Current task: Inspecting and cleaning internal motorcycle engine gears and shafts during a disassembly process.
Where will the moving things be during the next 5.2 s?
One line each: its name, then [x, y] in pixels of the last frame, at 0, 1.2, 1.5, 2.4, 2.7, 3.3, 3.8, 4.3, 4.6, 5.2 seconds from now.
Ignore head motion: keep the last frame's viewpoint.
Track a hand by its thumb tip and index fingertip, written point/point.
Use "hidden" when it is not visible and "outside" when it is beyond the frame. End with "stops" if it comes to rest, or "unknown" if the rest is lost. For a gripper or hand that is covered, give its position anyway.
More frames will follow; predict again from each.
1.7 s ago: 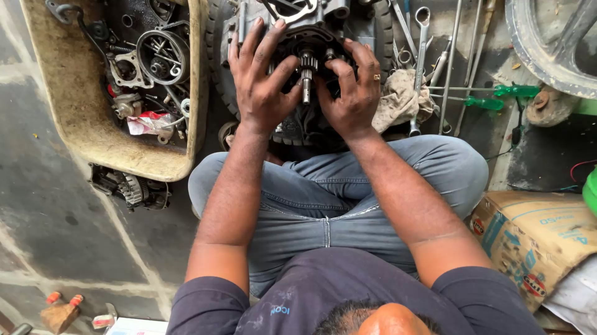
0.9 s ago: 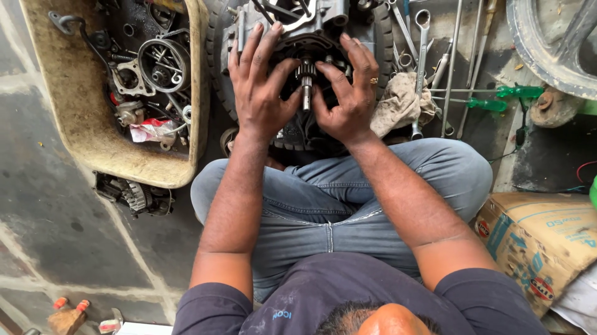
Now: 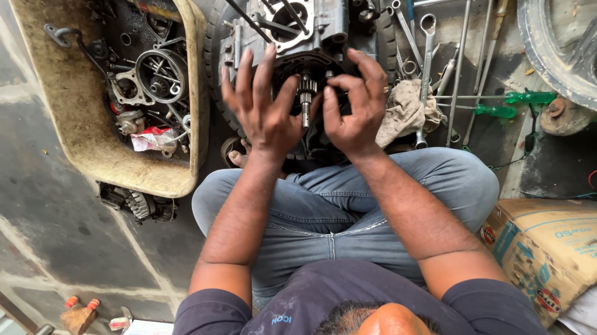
small steel gear: [307, 86] [314, 87] stops
left hand: [318, 85]/[296, 79] [326, 134]/[316, 71] [327, 129]/[319, 72] [327, 130]/[321, 71] [327, 129]/[321, 71] [329, 124]/[323, 71] [330, 125]/[324, 72] [309, 101]/[305, 80] [308, 95]/[307, 80] [308, 94]/[306, 79]
right hand: [330, 89]/[335, 84] [324, 100]/[326, 81] [323, 96]/[327, 81] [323, 96]/[328, 84] [324, 95]/[328, 82] [330, 92]/[331, 86] [330, 92]/[332, 87] [333, 95]/[337, 89] [330, 95]/[335, 91] [328, 97]/[332, 91]

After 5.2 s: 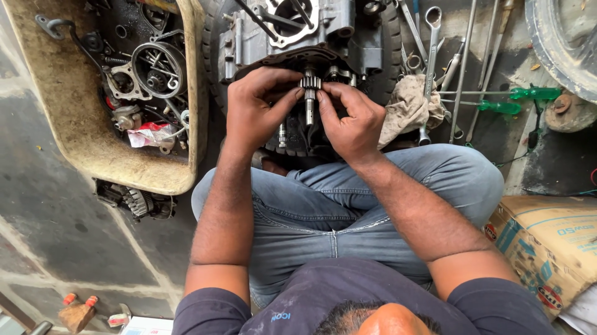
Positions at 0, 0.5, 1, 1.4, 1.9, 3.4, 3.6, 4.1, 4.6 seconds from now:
small steel gear: [310, 83] [311, 82] [306, 84] [305, 86] [302, 87] [306, 83] [307, 85] [306, 87] [306, 103]
left hand: [301, 90]/[297, 74] [300, 87]/[300, 77] [314, 134]/[308, 67] [313, 130]/[307, 72] [310, 128]/[304, 75] [297, 87]/[295, 75] [297, 89]/[294, 79] [301, 88]/[292, 80] [321, 140]/[303, 84]
right hand: [321, 92]/[325, 86] [321, 93]/[325, 86] [310, 129]/[318, 72] [306, 135]/[318, 77] [304, 131]/[314, 76] [318, 94]/[317, 73] [318, 95]/[316, 76] [311, 93]/[316, 76] [301, 108]/[321, 87]

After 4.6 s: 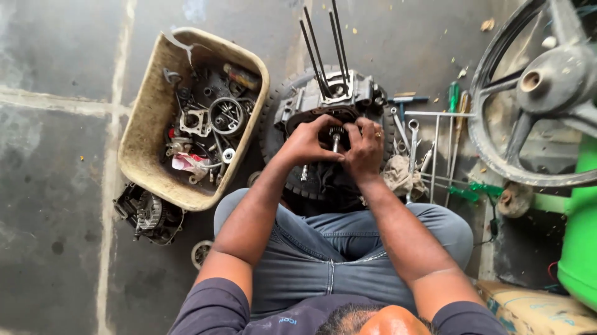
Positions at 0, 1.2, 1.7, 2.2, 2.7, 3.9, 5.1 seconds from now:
small steel gear: [337, 132] [339, 133] [342, 138] [345, 131] [347, 130] [349, 114] [349, 111]
left hand: [341, 158]/[337, 122] [344, 159]/[343, 125] [348, 147]/[342, 131] [349, 141]/[345, 123] [346, 135]/[346, 119] [342, 118]/[342, 109] [342, 115]/[342, 104]
right hand: [332, 136]/[349, 125] [334, 147]/[352, 131] [336, 139]/[352, 134] [343, 138]/[354, 126] [347, 138]/[353, 131] [356, 122]/[359, 114] [356, 118]/[359, 112]

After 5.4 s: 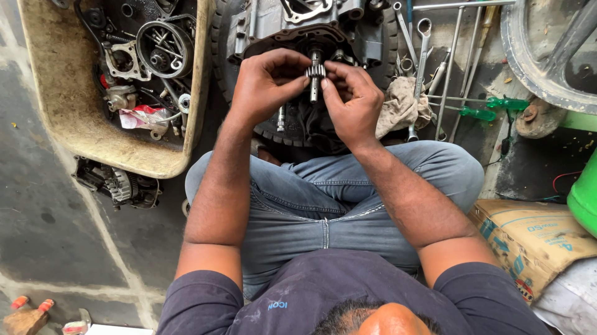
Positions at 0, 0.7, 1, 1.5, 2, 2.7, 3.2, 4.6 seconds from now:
small steel gear: [315, 72] [331, 109] [339, 103] [322, 104] [321, 96] [319, 65] stops
left hand: [306, 79]/[307, 62] [311, 122]/[307, 105] [316, 121]/[312, 101] [315, 123]/[309, 104] [312, 106]/[310, 89] [307, 74]/[306, 60] stops
right hand: [325, 80]/[327, 64] [321, 119]/[327, 99] [327, 113]/[339, 93] [320, 118]/[333, 99] [330, 108]/[338, 97] [331, 75]/[335, 68] stops

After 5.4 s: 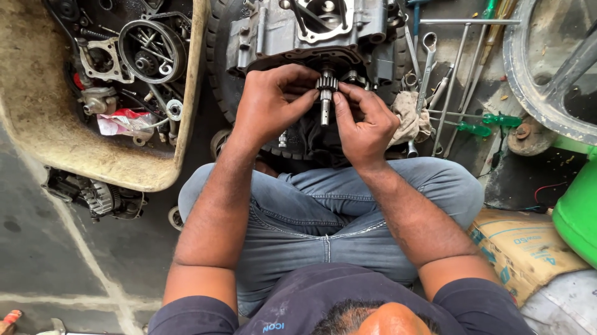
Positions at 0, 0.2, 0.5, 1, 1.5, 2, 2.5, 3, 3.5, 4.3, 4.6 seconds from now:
small steel gear: [326, 84] [327, 84] [328, 85] [328, 85] [327, 85] [329, 85] [330, 82] [328, 81] [330, 77] [331, 71] [328, 66]
left hand: [316, 91]/[317, 74] [316, 92]/[316, 75] [317, 93]/[315, 75] [317, 92]/[316, 75] [317, 92]/[318, 75] [318, 91]/[321, 73] [318, 88]/[319, 73] [316, 88]/[316, 72] [315, 82]/[296, 9] [317, 76]/[297, 11] [337, 72]/[335, 54]
right hand: [337, 93]/[343, 84] [337, 94]/[342, 84] [338, 95]/[342, 86] [339, 95]/[343, 86] [337, 97]/[342, 82] [338, 97]/[345, 82] [339, 94]/[345, 86] [337, 93]/[343, 85] [337, 89]/[382, 55] [335, 88]/[383, 46] [335, 78]/[357, 67]

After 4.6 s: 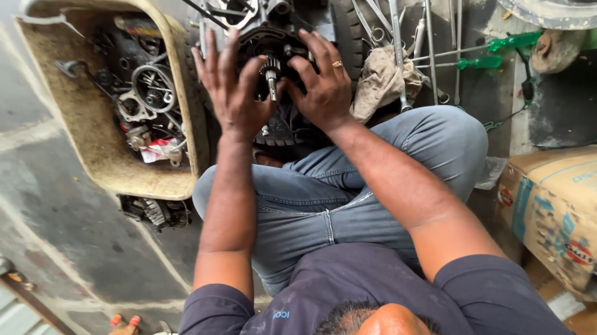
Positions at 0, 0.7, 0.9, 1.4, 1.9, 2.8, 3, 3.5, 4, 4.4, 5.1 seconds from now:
small steel gear: [270, 65] [274, 61] [272, 62] [272, 61] [276, 59] [277, 57] stops
left hand: [284, 69]/[264, 52] [268, 70]/[269, 60] [267, 67]/[267, 62] [265, 70]/[265, 59] [268, 68]/[262, 68] [268, 69]/[265, 67] [270, 67]/[265, 65] [264, 64]/[262, 65] [268, 64]/[265, 66] [266, 59]/[261, 66] [271, 64]/[263, 60]
right hand: [285, 74]/[294, 58] [291, 67]/[296, 55] [290, 68]/[299, 55] [284, 77]/[303, 48] [289, 70]/[302, 41] [289, 67]/[303, 40] [289, 66]/[303, 40] [287, 63]/[302, 36] [288, 63]/[304, 44] [287, 61]/[309, 46] [289, 60]/[315, 45]

